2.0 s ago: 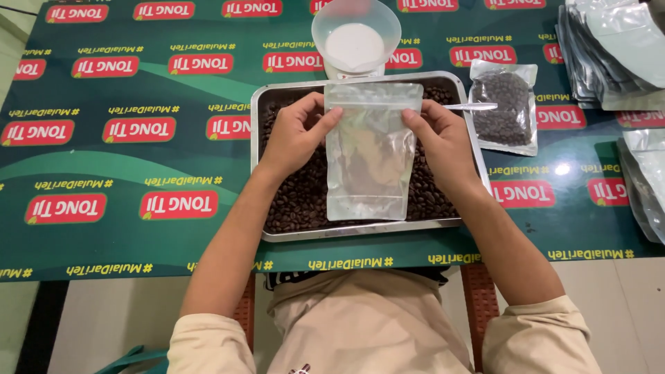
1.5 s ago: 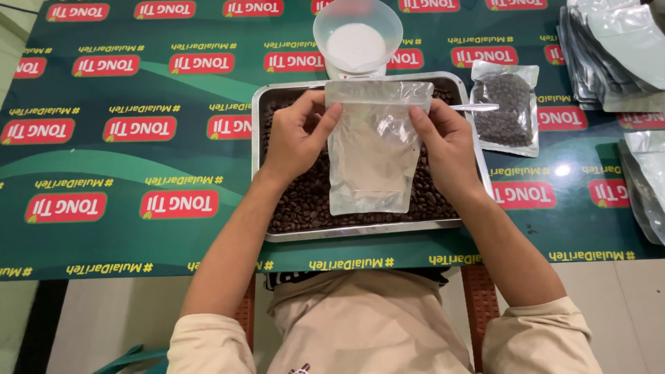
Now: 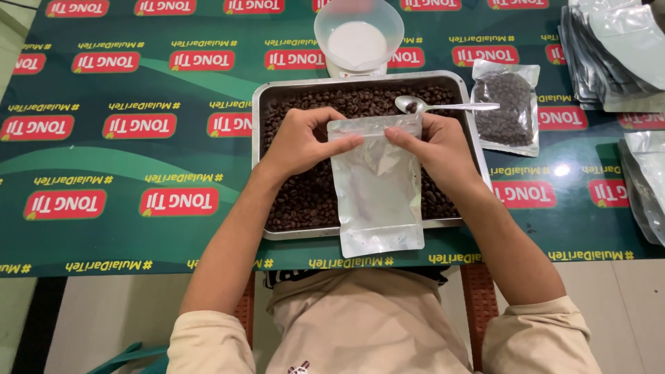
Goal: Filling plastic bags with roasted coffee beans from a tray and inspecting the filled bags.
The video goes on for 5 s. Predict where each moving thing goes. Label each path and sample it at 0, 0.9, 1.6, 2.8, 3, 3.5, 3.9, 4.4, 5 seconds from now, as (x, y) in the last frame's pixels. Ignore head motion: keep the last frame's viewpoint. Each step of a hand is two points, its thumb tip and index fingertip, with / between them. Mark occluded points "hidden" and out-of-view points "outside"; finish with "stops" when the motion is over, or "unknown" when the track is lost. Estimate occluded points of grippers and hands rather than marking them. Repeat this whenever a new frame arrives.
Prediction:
empty clear and silver zip pouch: (378, 187) (379, 200) (379, 208) (376, 185) (384, 181) (395, 139) (474, 159) (642, 222) outside
left hand: (359, 135)/(349, 136) (364, 148)/(363, 142) (363, 151)/(358, 156) (347, 126)/(323, 147) (350, 128)/(325, 151) (375, 171)/(369, 150) (447, 146)/(440, 114) (601, 175)/(623, 119) (647, 179)/(662, 155)
right hand: (380, 131)/(390, 139) (376, 145)/(379, 151) (373, 150)/(379, 157) (395, 115)/(406, 146) (410, 110)/(413, 147) (456, 91)/(445, 97) (543, 198)/(557, 179) outside outside

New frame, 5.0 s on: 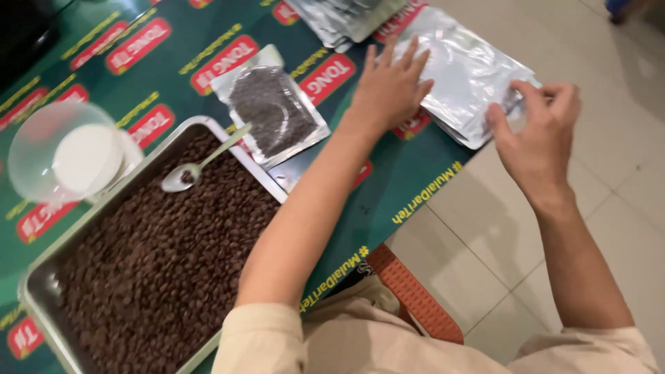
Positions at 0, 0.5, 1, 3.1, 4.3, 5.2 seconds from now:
empty clear and silver zip pouch: (468, 73) (421, 90) stops
zip pouch filled with coffee beans: (270, 107) (270, 107) (270, 107) hidden (69, 283) (94, 271)
left hand: (432, 80)/(429, 47) (336, 126)/(337, 115) (160, 268)/(146, 248) (75, 310)/(85, 289) (64, 331)/(50, 312) (104, 331)/(88, 342)
right hand: (495, 107)/(511, 88) (353, 129)/(344, 111) (271, 172)/(254, 126) unknown

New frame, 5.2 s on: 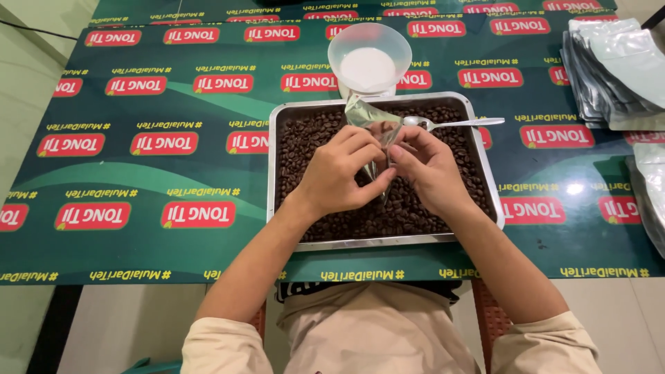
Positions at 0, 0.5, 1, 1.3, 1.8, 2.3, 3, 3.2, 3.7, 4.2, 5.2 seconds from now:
left hand: (397, 168)/(378, 167) (387, 165)/(377, 165) (386, 159)/(375, 162) (386, 159)/(376, 162) (387, 160)/(378, 162) (387, 160)/(376, 164) (379, 161)/(367, 170) (378, 161)/(364, 168) (382, 153)/(364, 168) (357, 152)/(345, 165) (360, 127)/(369, 184)
right hand: (395, 147)/(394, 145) (382, 165)/(390, 143) (386, 167)/(387, 143) (388, 170)/(388, 142) (389, 165)/(392, 144) (389, 162)/(386, 143) (383, 166)/(388, 174) (389, 163)/(394, 173) (390, 157)/(393, 167) (419, 141)/(427, 149) (409, 143)/(395, 131)

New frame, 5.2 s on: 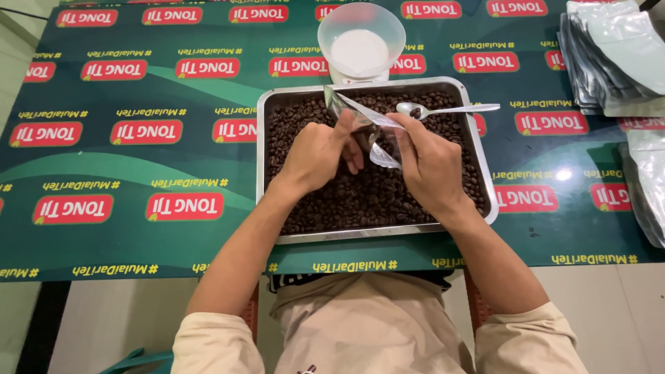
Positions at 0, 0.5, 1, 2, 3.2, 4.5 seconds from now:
zip pouch filled with coffee beans: (370, 125) (373, 116) (346, 120) (346, 106) (353, 110) (354, 120)
left hand: (352, 111)/(362, 171) (332, 90)/(367, 131) (322, 76)/(362, 111) (320, 79)/(344, 97) (338, 95)/(356, 103) (345, 93)/(327, 97)
right hand: (402, 128)/(388, 116) (419, 124)/(403, 109) (391, 138)/(384, 120) (385, 129)/(393, 111) (386, 137)/(402, 93) (402, 120)/(397, 132)

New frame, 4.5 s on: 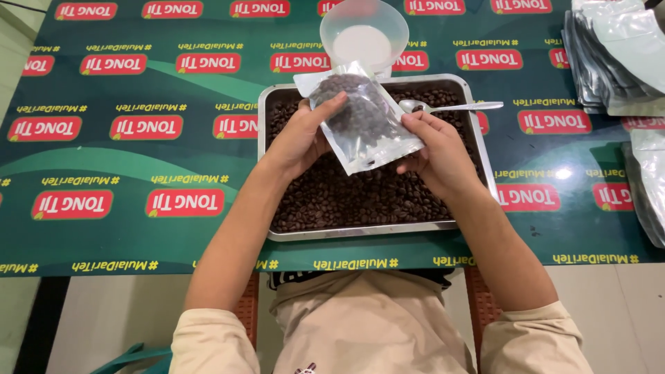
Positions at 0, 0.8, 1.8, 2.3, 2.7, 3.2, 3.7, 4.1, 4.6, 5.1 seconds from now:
zip pouch filled with coffee beans: (356, 116) (356, 98) (350, 86) (343, 83) (343, 82) (340, 80) (342, 77) (352, 89) (354, 95) (361, 79)
left hand: (348, 89)/(329, 94) (346, 106)/(336, 73) (345, 105)/(331, 70) (340, 97)/(332, 69) (340, 99)/(328, 68) (338, 102)/(325, 72) (340, 97)/(329, 71) (349, 104)/(342, 78) (347, 101)/(343, 83) (351, 108)/(334, 70)
right hand: (405, 117)/(400, 130) (396, 124)/(386, 110) (406, 345)/(396, 305) (433, 344)/(421, 322) (444, 338)/(440, 334) (384, 159)/(377, 150) (400, 113)/(400, 93) (388, 110)/(379, 105) (393, 118)/(382, 105) (393, 121)/(390, 91)

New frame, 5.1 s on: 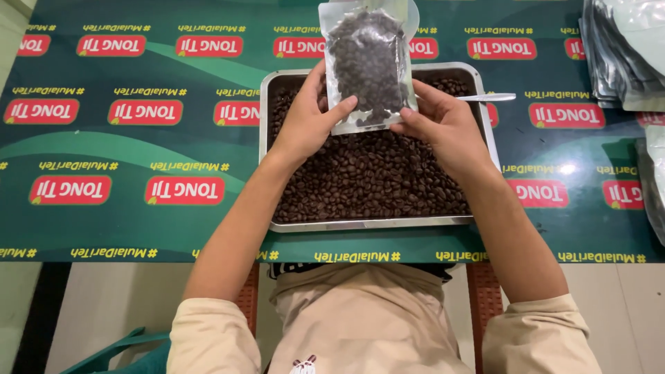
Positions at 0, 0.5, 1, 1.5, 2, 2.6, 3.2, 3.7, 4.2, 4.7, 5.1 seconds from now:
zip pouch filled with coffee beans: (368, 66) (370, 62) (374, 62) (377, 56) (378, 56) (383, 53) (378, 61) (369, 62) (370, 64) (372, 63) (378, 64)
left hand: (356, 96)/(339, 56) (357, 97)/(337, 52) (358, 99)/(337, 48) (356, 98)/(333, 46) (351, 96)/(336, 51) (349, 97)/(337, 51) (343, 81)/(340, 63) (330, 74)/(328, 77) (335, 76)/(334, 68) (335, 79)/(337, 64) (341, 85)/(337, 58)
right hand: (400, 111)/(397, 79) (400, 111)/(401, 78) (399, 116)/(402, 81) (401, 114)/(403, 84) (404, 111)/(402, 85) (413, 101)/(404, 89) (406, 107)/(404, 94) (407, 104)/(406, 97) (405, 109)/(403, 98) stops

